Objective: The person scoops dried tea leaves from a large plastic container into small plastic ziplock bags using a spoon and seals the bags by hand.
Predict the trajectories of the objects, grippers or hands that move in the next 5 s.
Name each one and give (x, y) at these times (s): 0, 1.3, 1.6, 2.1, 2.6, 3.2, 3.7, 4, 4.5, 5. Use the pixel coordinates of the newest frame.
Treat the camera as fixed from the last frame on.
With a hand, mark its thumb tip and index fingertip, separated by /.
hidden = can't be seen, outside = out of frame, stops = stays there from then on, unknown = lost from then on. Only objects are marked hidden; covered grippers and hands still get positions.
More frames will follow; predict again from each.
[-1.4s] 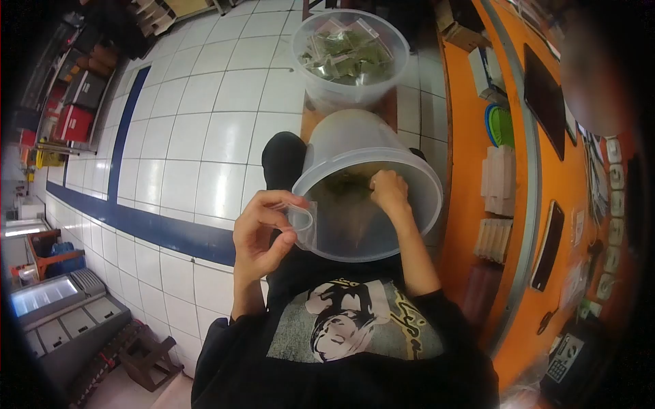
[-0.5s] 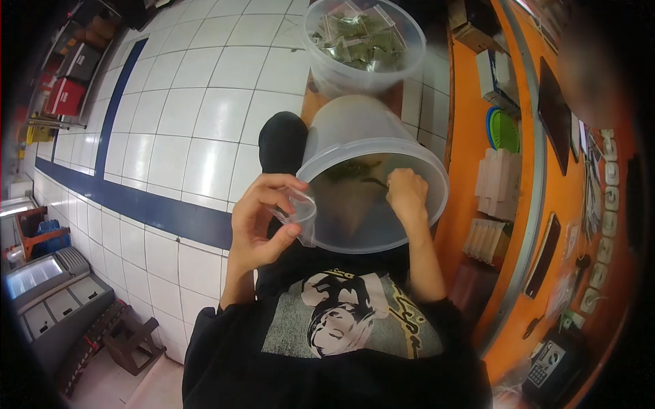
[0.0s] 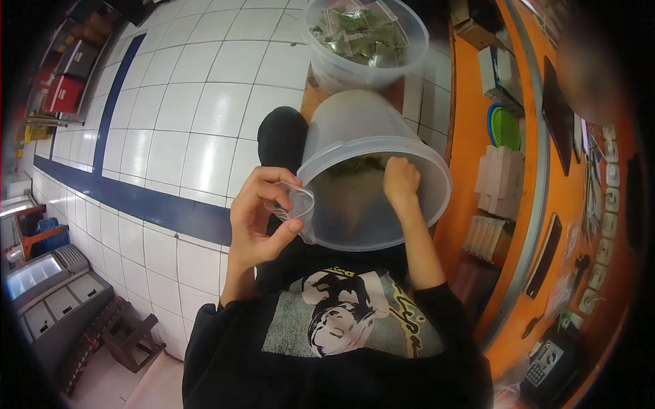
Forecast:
black spoon: (380, 167) (369, 171) (369, 174) (358, 178) (363, 174) (354, 165) (344, 167) (349, 158) (361, 155) (367, 158)
small clear ziplock bag: (298, 207) (306, 207) (301, 204) (298, 203) (298, 211) (351, 250) (342, 227) (333, 206) (328, 188) (330, 182)
left hand: (302, 225)/(288, 205) (305, 228)/(293, 207) (302, 228)/(288, 205) (305, 225)/(289, 203) (305, 230)/(287, 210) (363, 265)/(355, 253) (360, 240)/(352, 226) (352, 213)/(343, 198) (348, 196)/(332, 170) (352, 187)/(327, 152)
right hand: (392, 175)/(393, 172) (379, 178)/(379, 178) (375, 184)/(375, 180) (366, 183)/(365, 175) (368, 186)/(372, 177) (364, 171)/(365, 165) (352, 171)/(351, 167) (360, 160)/(358, 156) (375, 155)/(375, 153) (390, 161)/(387, 154)

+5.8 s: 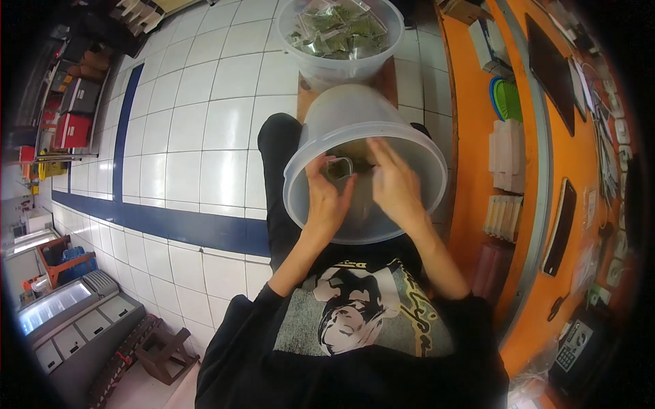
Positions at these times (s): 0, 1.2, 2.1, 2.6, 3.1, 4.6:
large translucent plastic container: (362, 168) (362, 168) (362, 168) (362, 164) (337, 156) (286, 154)
small clear ziplock bag: (339, 170) (358, 202) hidden hidden (410, 75) hidden
bunch of empty ziplock bags: hidden (398, 210) (429, 173) (479, 163) (432, 116) hidden
left hand: (350, 178)/(323, 151) (349, 206)/(325, 191) (327, 223)/(290, 170) (315, 181)/(303, 157) (277, 139)/(276, 126) (221, 136)/(223, 144)
right hand: (377, 173)/(370, 142) (373, 206)/(376, 187) (404, 181)/(405, 134) (462, 155)/(467, 126) (426, 108)/(429, 111) (382, 111)/(384, 107)

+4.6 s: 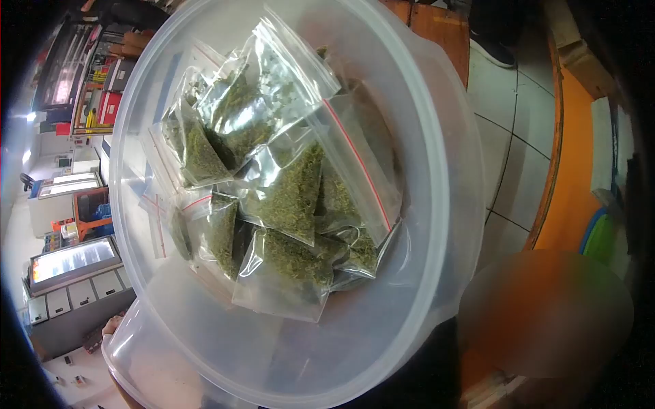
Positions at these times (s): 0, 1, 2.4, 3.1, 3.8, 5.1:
large translucent plastic container: (174, 368) (190, 378) outside stops
left hand: (123, 325)/(132, 321) (149, 350)/(147, 328) outside outside outside outside/(139, 407)

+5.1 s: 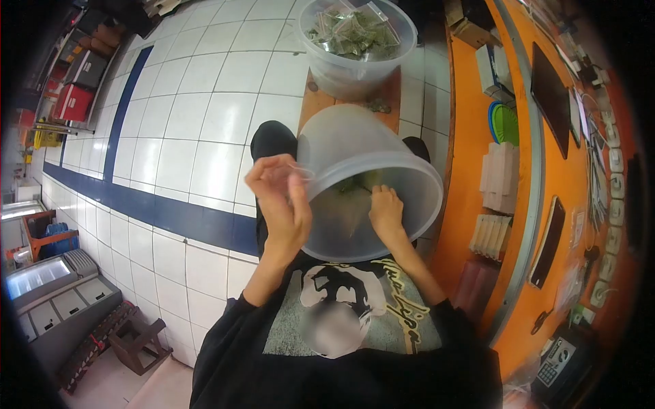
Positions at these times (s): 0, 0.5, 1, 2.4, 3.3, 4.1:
black spoon: (364, 187) (347, 183) (350, 183) (371, 177) hidden hidden
small clear ziplock bag: (295, 178) (256, 186) (262, 200) (270, 201) (253, 196) (243, 198)
left hand: (295, 173)/(277, 155) (247, 186)/(221, 174) (246, 224)/(232, 195) (263, 220)/(241, 194) (256, 210)/(239, 186) (254, 210)/(230, 189)
right hand: (374, 204)/(377, 193) (357, 192)/(360, 190) (359, 184)/(362, 185) (387, 178)/(388, 178) (383, 164)/(378, 154) (374, 171)/(375, 170)

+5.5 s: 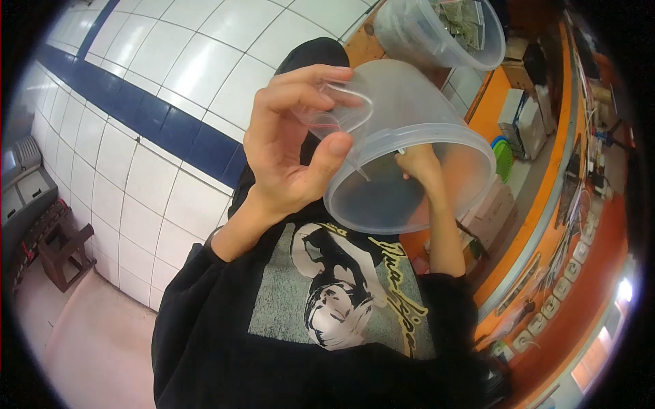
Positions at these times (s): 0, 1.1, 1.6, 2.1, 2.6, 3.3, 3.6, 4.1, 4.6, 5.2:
black spoon: hidden hidden hidden hidden hidden hidden hidden (400, 153) (410, 138) (396, 149)
small clear ziplock bag: (341, 118) (324, 111) (319, 110) (315, 108) (312, 108) (309, 113) (314, 109) (313, 106) (323, 119) (350, 152)
right hand: (402, 155)/(403, 146) (392, 156)/(395, 140) (406, 136)/(408, 131) (402, 128)/(411, 129) (393, 137)/(400, 133) (409, 135)/(414, 134) (403, 134)/(407, 130) (409, 160)/(412, 155) (418, 148)/(418, 146) (414, 165)/(409, 155)

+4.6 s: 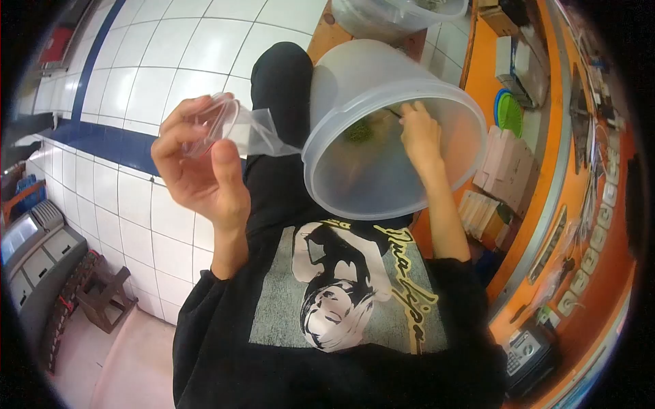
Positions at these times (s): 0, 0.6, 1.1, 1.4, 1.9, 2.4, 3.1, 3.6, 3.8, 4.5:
black spoon: (394, 113) (382, 128) (373, 136) (384, 139) (391, 124) (380, 132) (338, 116) (362, 118) (367, 122) (377, 122)
small clear ziplock bag: (241, 130) (264, 152) (281, 147) (268, 154) (268, 147) (278, 153) (305, 171) (361, 196) (358, 188) (354, 154)
left hand: (225, 136)/(195, 126) (252, 164)/(214, 139) (269, 169)/(249, 123) (259, 182)/(233, 133) (273, 165)/(199, 102) (306, 181)/(213, 111) (336, 191)/(262, 131) (373, 215)/(353, 193) (371, 205)/(356, 192) (368, 158)/(363, 133)
right hand: (405, 121)/(405, 119) (405, 140)/(397, 131) (393, 142)/(388, 137) (407, 141)/(403, 136) (408, 140)/(407, 132) (395, 144)/(395, 138) (346, 124)/(343, 122) (379, 123)/(373, 121) (384, 126)/(379, 124) (400, 128)/(394, 124)

